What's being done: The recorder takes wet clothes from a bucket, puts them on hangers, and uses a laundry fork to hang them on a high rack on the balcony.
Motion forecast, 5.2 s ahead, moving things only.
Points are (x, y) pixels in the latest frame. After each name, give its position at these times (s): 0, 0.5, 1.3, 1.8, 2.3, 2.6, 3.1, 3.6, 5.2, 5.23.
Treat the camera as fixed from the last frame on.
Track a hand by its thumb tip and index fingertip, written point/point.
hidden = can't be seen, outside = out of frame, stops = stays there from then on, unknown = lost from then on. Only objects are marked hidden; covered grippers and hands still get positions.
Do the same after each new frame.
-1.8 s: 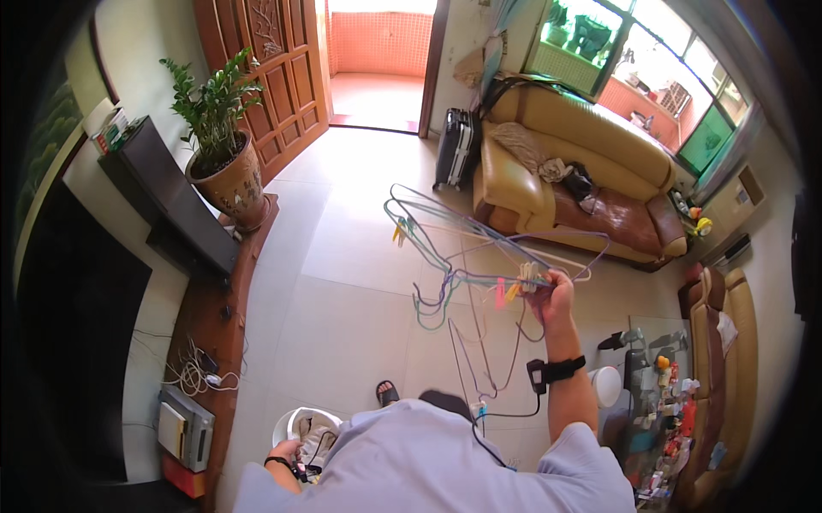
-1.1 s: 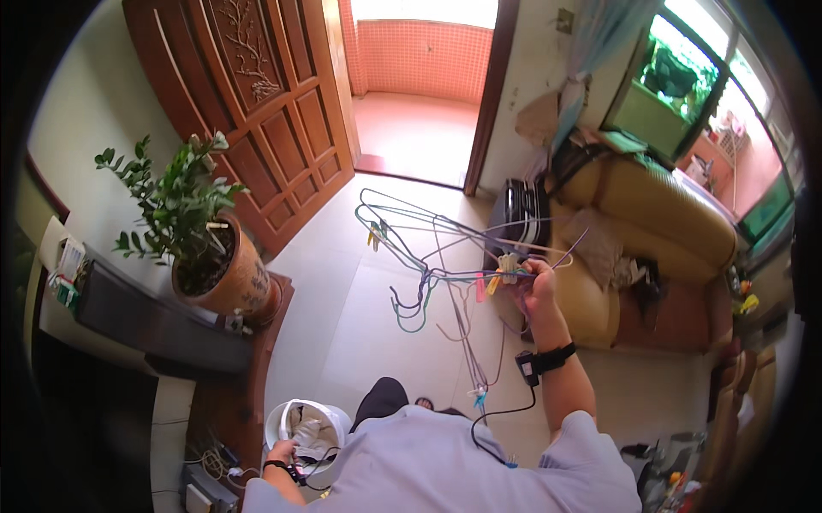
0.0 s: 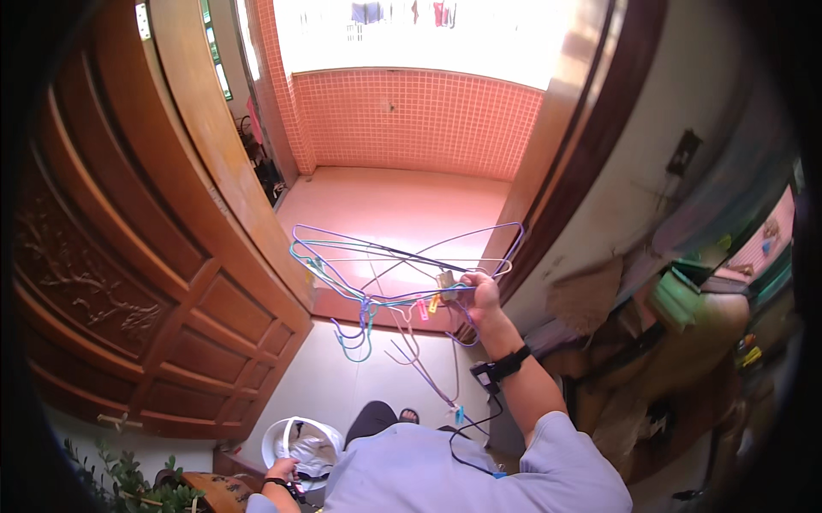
bunch of wire hangers: (392, 276) (412, 185) (480, 113) (516, 88) (522, 64) (527, 48) (517, 61) (500, 77) (495, 83) (494, 83)
purple wire hanger: (428, 376) (423, 258) (482, 148) (500, 121) (514, 101) (527, 89) (531, 100) (498, 115) (509, 103) (509, 101)
white plastic bucket: (303, 451) (313, 372) (361, 238) (403, 177) (431, 154) (444, 151) (457, 158) (460, 164) (460, 177) (460, 177)
white clothespin: (453, 410) (440, 276) (491, 153) (510, 124) (524, 103) (533, 89) (528, 95) (503, 109) (506, 100) (506, 98)
blue clothespin: (460, 417) (447, 286) (495, 159) (513, 130) (526, 109) (535, 95) (528, 101) (499, 113) (503, 102) (503, 100)
white printed T-shirt: (310, 451) (320, 373) (368, 239) (409, 178) (436, 154) (449, 152) (462, 158) (462, 163) (462, 177) (462, 177)
left hand: (299, 461)/(297, 465) (313, 382)/(311, 386) (361, 237)/(358, 241) (403, 178)/(400, 180) (432, 155)/(430, 156) (446, 151)/(443, 153) (461, 157)/(458, 160) (468, 164)/(463, 169) (503, 102)/(501, 105) (503, 100)/(501, 104)
right hand: (468, 274)/(470, 282) (470, 186)/(471, 189) (516, 115)/(515, 114) (543, 94)/(539, 91) (546, 69)/(541, 66) (553, 52)/(549, 51) (541, 64)/(539, 64) (521, 79)/(519, 79) (518, 83)/(512, 84) (517, 84)/(512, 84)

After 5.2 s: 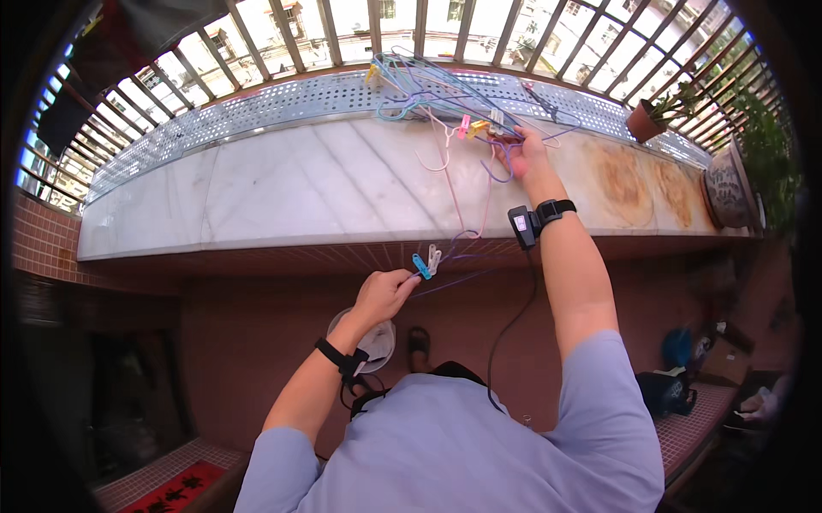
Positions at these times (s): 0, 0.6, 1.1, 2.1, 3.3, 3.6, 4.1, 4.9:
bunch of wire hangers: (452, 105) (492, 114) (494, 135) stops
purple wire hanger: (443, 269) (370, 222) (333, 247) (318, 341) (326, 327) (285, 313) (227, 266) (283, 196)
white clothespin: (434, 258) (339, 217) (313, 236) (285, 323) (412, 210) stops
blue clothespin: (421, 265) (322, 231) (296, 255) (286, 356) (293, 337) (302, 349) hidden hidden
left hand: (415, 280)/(411, 284) (325, 249)/(333, 260) (289, 269)/(296, 276) (280, 353)/(282, 355) (289, 337)/(299, 345) (261, 333)/(270, 348) (204, 277)/(219, 296) (246, 266)/(250, 258)
right hand: (515, 127)/(498, 127) (557, 133)/(543, 133) (571, 178)/(577, 169) (298, 334)/(296, 314) (293, 345)/(285, 326) (322, 347)/(319, 335) (453, 187)/(471, 168) (408, 339)/(412, 337)

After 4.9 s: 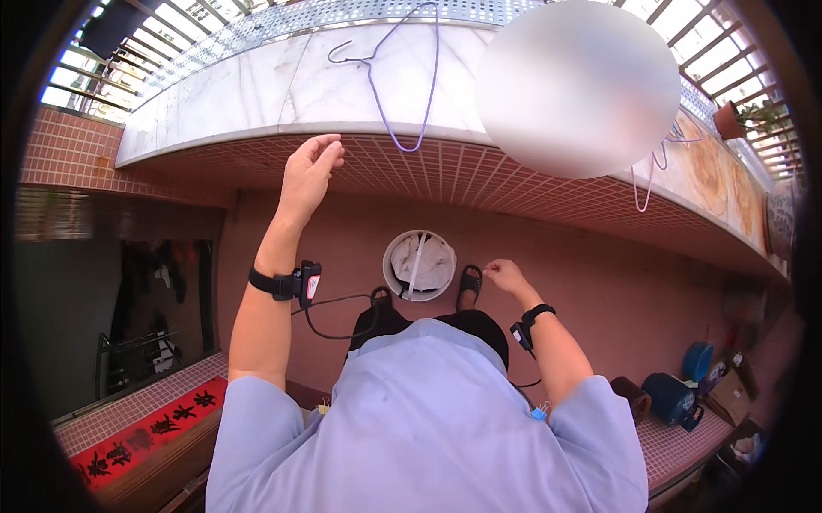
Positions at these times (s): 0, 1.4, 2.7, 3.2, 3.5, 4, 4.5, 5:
white printed T-shirt: (421, 263) (429, 262) (395, 285) (376, 293) (375, 276) (367, 280) (336, 299) (354, 372)
left hand: (336, 146)/(338, 140) (315, 321)/(314, 316) (343, 227)/(355, 223) (418, 246)/(429, 235) (409, 217)/(424, 179) (343, 213)/(386, 183) (353, 220)/(353, 196) (360, 239)/(374, 235)
right hand: (484, 272)/(487, 271) (412, 261)/(412, 263) (532, 327)/(545, 331) (403, 356)/(424, 340) (427, 325)/(428, 321) (457, 348)/(452, 335) (419, 372)/(417, 356) outside

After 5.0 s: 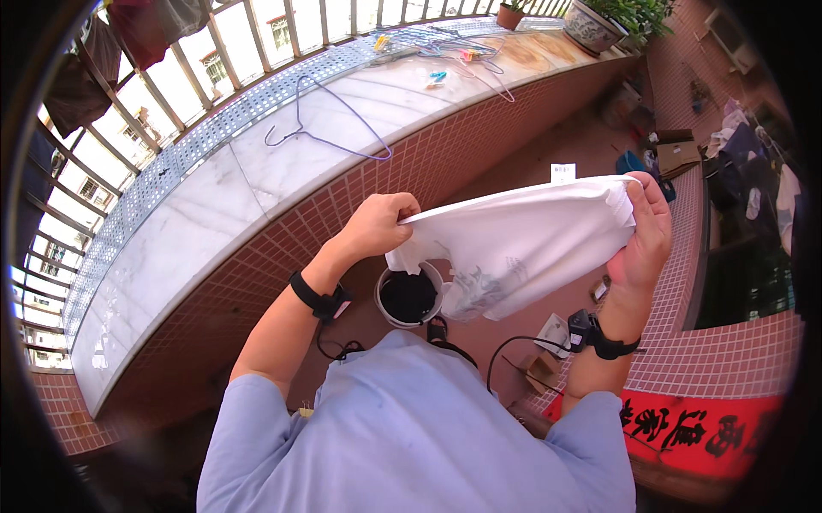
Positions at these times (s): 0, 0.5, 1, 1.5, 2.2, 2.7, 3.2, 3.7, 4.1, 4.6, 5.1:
purple wire hanger: (329, 123) (329, 123) (329, 123) (329, 123) (329, 123) (329, 123) (329, 123) (329, 123) (324, 119) (350, 108) (387, 275)
white printed T-shirt: (514, 246) (534, 241) (534, 236) (516, 234) (450, 219) (401, 257) (354, 329) (324, 304) (286, 310) (284, 295) (306, 274)
left hand: (409, 227)/(413, 218) (422, 173)/(426, 184) (423, 157)/(417, 168) (501, 153)/(518, 168) (406, 110)/(426, 121) (344, 216)/(316, 192) (340, 288)/(348, 282) (282, 306)/(290, 295) (269, 299)/(275, 287) (258, 283)/(252, 285) (280, 240)/(280, 248)
right hand: (638, 182)/(624, 177) (692, 223)/(683, 210) (681, 226)/(671, 222) (625, 219)/(631, 212) (502, 269)/(499, 254) (472, 263)/(471, 260) (373, 298)/(374, 287) (381, 304)/(377, 295) (370, 152)/(367, 132) (417, 159)/(401, 150) (486, 302)/(467, 293)

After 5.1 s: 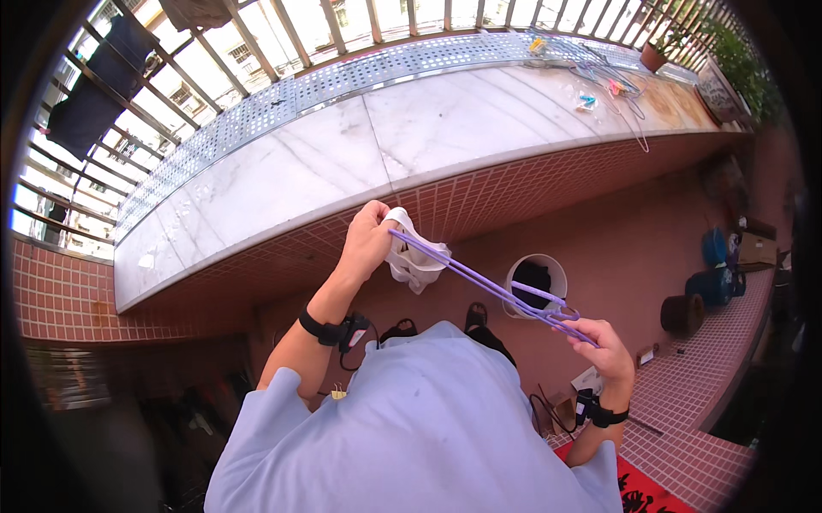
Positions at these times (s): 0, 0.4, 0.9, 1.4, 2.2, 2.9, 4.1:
purple wire hanger: (501, 290) (491, 318) (520, 332) (620, 352) (655, 301) (695, 322) (654, 322)
white printed T-shirt: (414, 256) (423, 272) (491, 320) (578, 358) (622, 322) (645, 321) (624, 299)
left hand: (398, 214)/(393, 221) (426, 234)/(417, 232) (477, 286)/(476, 278) (606, 319)/(614, 312) (641, 287)/(645, 278) (669, 277)/(667, 271) (651, 274)/(655, 279)
right hand: (575, 346)/(561, 331) (537, 382)/(528, 369) (554, 376)/(543, 363) (620, 394)/(606, 375) (651, 335)/(651, 324) (678, 382)/(679, 338) (637, 367)/(638, 350)

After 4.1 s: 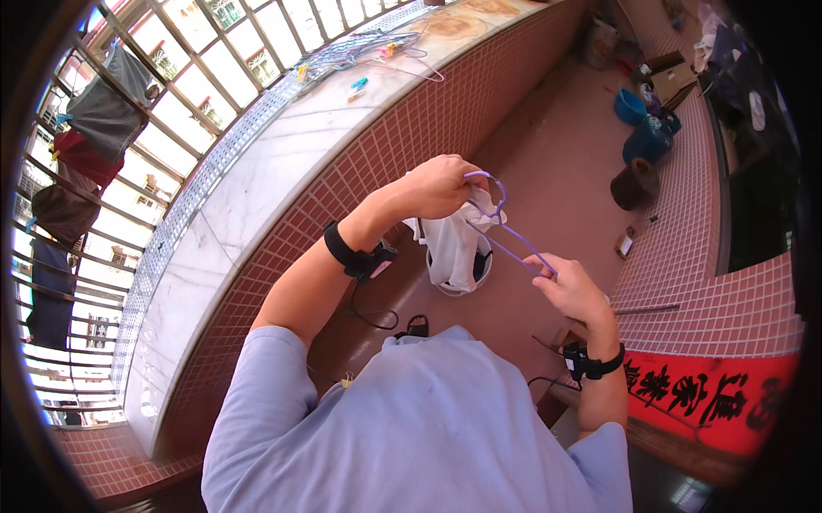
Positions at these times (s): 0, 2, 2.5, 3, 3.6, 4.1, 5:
purple wire hanger: (501, 233) (592, 275) (603, 265) (596, 264) (586, 270) (559, 262) (537, 199)
white printed T-shirt: (453, 233) (483, 244) (524, 234) (516, 242) (516, 260) (507, 247) (532, 251)
left hand: (463, 191)/(480, 191) (421, 144)/(424, 139) (468, 191)/(465, 187) (457, 247)/(453, 245) (522, 223)/(529, 208) (513, 212)/(525, 202) (476, 185)/(482, 176)
right hand: (537, 283)/(530, 265) (601, 343)/(565, 309) (605, 336)/(569, 303) (602, 330)/(570, 291) (617, 302)/(552, 293) (555, 269)/(561, 252) (641, 251)/(625, 247)

